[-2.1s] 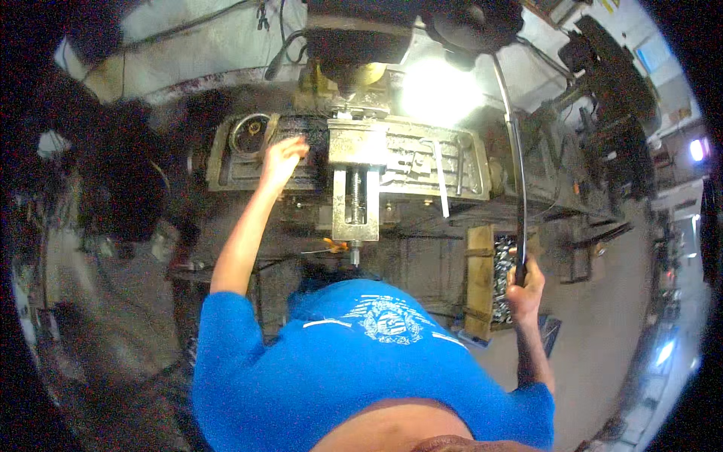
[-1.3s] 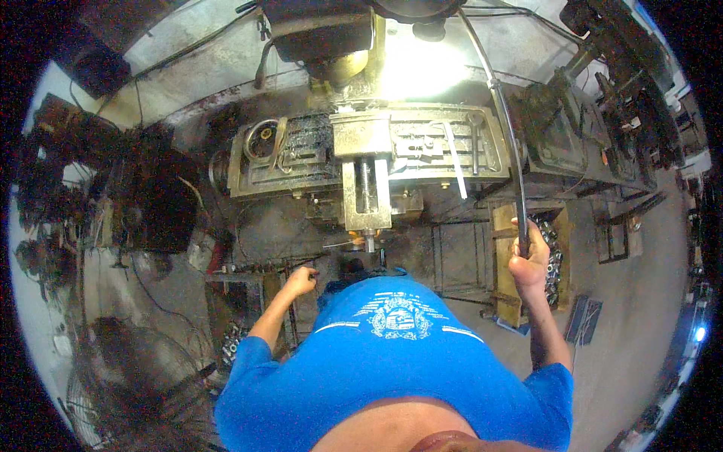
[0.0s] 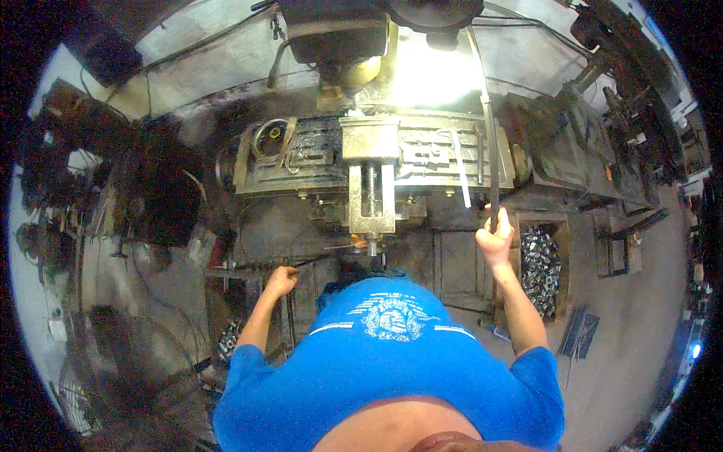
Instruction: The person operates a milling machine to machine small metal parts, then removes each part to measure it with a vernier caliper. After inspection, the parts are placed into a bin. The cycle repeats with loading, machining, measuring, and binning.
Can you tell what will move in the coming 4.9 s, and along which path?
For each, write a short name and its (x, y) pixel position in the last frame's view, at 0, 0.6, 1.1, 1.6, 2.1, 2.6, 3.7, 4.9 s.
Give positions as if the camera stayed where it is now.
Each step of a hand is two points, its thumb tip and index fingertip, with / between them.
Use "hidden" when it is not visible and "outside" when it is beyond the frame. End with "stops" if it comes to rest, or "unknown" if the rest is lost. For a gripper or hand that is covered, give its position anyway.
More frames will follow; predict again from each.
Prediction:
long metal feed lever: (490, 127) (504, 134) outside stops
small silver metal fitting: (354, 114) (354, 114) (355, 115) (320, 121) (411, 207) (441, 237) hidden hidden
dark vise handle bar: (465, 310) (465, 310) hidden hidden hidden hidden hidden (425, 253)
left hand: (294, 278)/(297, 271) (315, 163)/(319, 161) (345, 112)/(345, 119) (312, 119)/(313, 121) (396, 212)/(401, 209) (430, 240)/(433, 240) (330, 239)/(335, 224) (265, 332)/(265, 327)
right hand: (483, 227)/(488, 208) (510, 252)/(516, 227) (568, 327)/(564, 293) (540, 304)/(539, 282) (407, 260)/(404, 226) (429, 279)/(432, 250) (518, 287)/(535, 271) (470, 254)/(460, 241)

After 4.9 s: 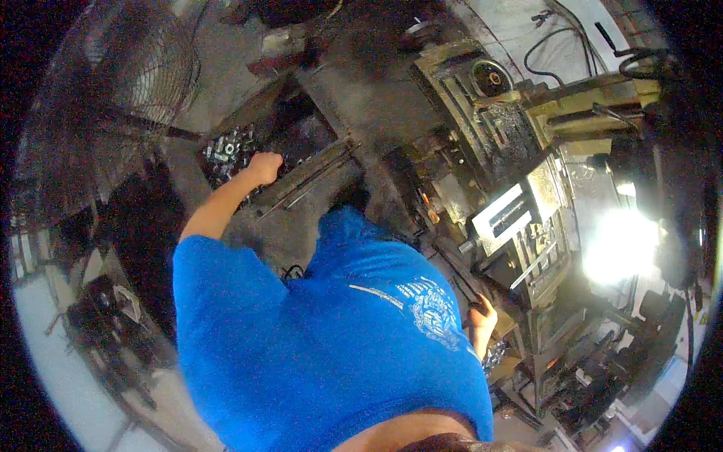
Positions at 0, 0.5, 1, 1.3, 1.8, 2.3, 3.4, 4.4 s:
small silver metal fitting: hidden (368, 155) (502, 244) (519, 240) (525, 238) (543, 171) (549, 154) (548, 158)
dark vise handle bar: (455, 275) (473, 277) hidden hidden hidden hidden (424, 305) (425, 307)
left hand: (268, 171)/(272, 167) (354, 152)/(359, 147) (485, 232)/(496, 231) (505, 228)/(509, 228) (510, 227)/(517, 230) (530, 162)/(533, 162) (538, 144)/(538, 141) (535, 145)/(535, 144)
right hand: (473, 310)/(477, 295) (489, 302)/(492, 277) (471, 270)/(483, 249) (485, 275)/(502, 255) (495, 279)/(506, 256) (495, 295)/(509, 278) (438, 327)/(446, 317) (438, 330)/(443, 320)

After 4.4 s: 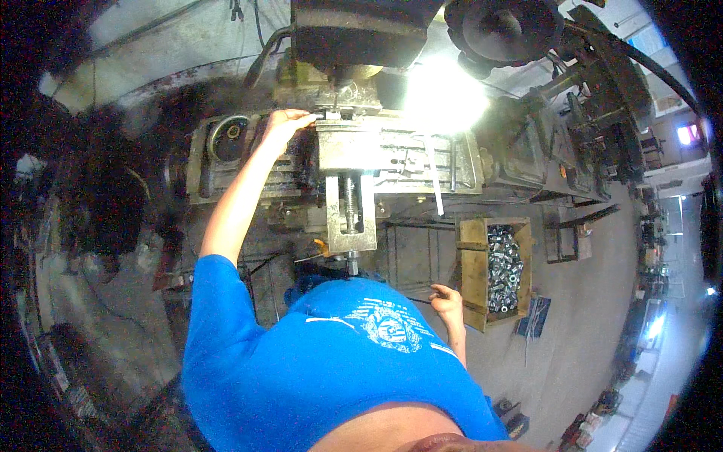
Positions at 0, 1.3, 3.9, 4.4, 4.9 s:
long metal feed lever: (655, 69) (655, 69) (664, 231) (557, 180) (544, 182)
small wooden-handled brush: (251, 137) (272, 131) (248, 141) stops
dark vise handle bar: (409, 298) (413, 293) hidden hidden (438, 310)
left hand: (313, 118)/(314, 115) (251, 147)/(256, 139) (304, 134)/(310, 113) (308, 132)/(315, 113) (289, 145)/(291, 125)
right hand: (436, 301)/(434, 287) (435, 291)/(434, 279) (621, 298)/(637, 267) (525, 292)/(530, 258) (512, 282)/(516, 251)

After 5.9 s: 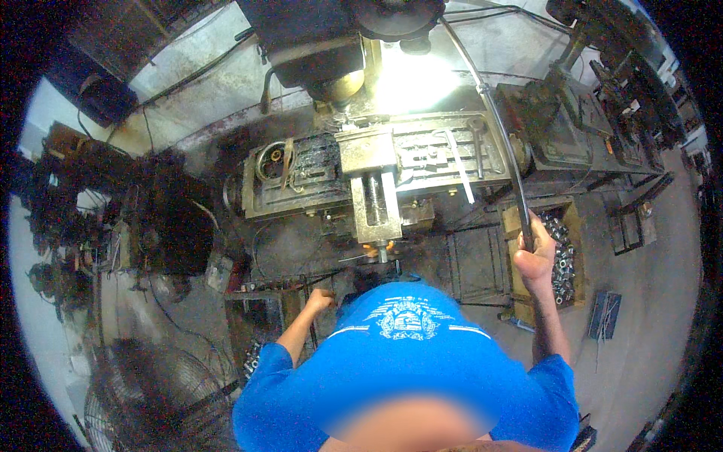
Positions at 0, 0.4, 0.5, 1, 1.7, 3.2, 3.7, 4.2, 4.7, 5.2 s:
long metal feed lever: (500, 130) (495, 128) (495, 128) (489, 124) (463, 110) hidden hidden hidden hidden hidden
small silver metal fitting: (348, 127) (348, 127) (348, 127) (348, 127) (348, 127) (343, 129) (313, 139) (340, 188) (430, 229) (439, 236)
left hand: (331, 301)/(333, 297) (322, 304)/(324, 298) (321, 304)/(325, 299) (322, 303)/(324, 296) (312, 249)/(313, 241) (337, 129)/(332, 133) (305, 140)/(305, 140) (325, 191)/(330, 189) (411, 236)/(414, 234) (424, 247)/(421, 245)
right hand: (518, 250)/(521, 208) (510, 247)/(518, 207) (508, 245)/(517, 205) (501, 239)/(509, 204) (470, 194)/(478, 177) unknown

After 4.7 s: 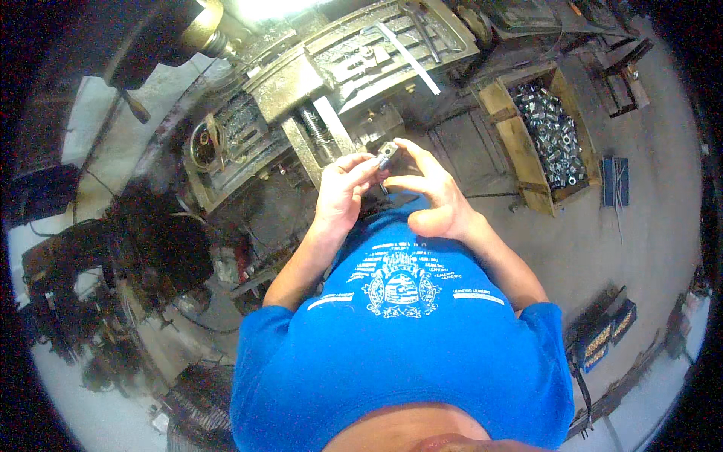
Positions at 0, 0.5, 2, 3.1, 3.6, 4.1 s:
small silver metal fitting: (386, 154) (403, 156) (407, 159) (354, 179) (352, 176) (361, 185)
steel vernier caliper: (408, 55) (408, 55) (408, 55) (406, 53) (451, 66) (430, 124)
left hand: (373, 163)/(377, 158) (395, 168)/(392, 166) (406, 168)/(404, 168) (358, 187)/(349, 168) (362, 185)/(360, 163) (369, 193)/(368, 171)
right hand: (416, 217)/(391, 181) (424, 210)/(401, 177) (430, 203)/(410, 178) (412, 53)/(407, 61) (478, 120)/(457, 99) (474, 189)/(438, 146)

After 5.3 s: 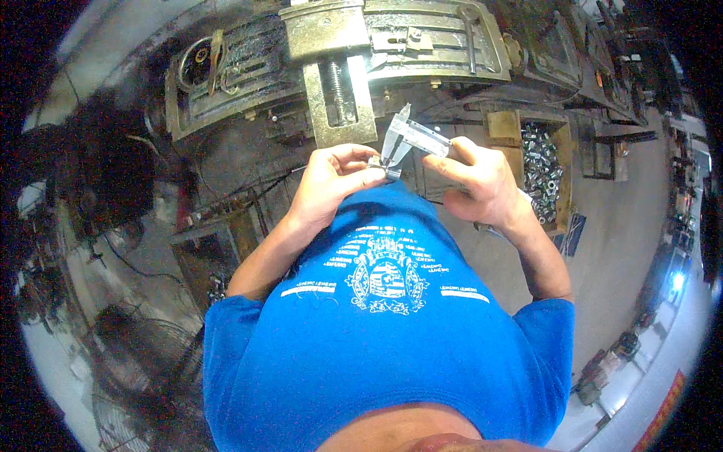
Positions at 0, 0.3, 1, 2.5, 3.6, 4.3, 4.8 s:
small silver metal fitting: (384, 168) (386, 168) (384, 166) (382, 165) (380, 162) (362, 160) (366, 155)
steel vernier caliper: (438, 145) (440, 145) (441, 139) (438, 140) (474, 50) (444, 48) (447, 48)
left hand: (380, 173)/(382, 157) (381, 173)/(382, 155) (378, 169)/(380, 154) (376, 165)/(379, 154) (373, 166)/(375, 154) (356, 161)/(360, 155) (358, 156)/(361, 148)
right hand: (454, 191)/(430, 161) (459, 193)/(429, 156) (459, 183)/(445, 157) (448, 182)/(440, 156) (483, 112)/(469, 100) (434, 112)/(435, 106) (436, 110)/(438, 102)

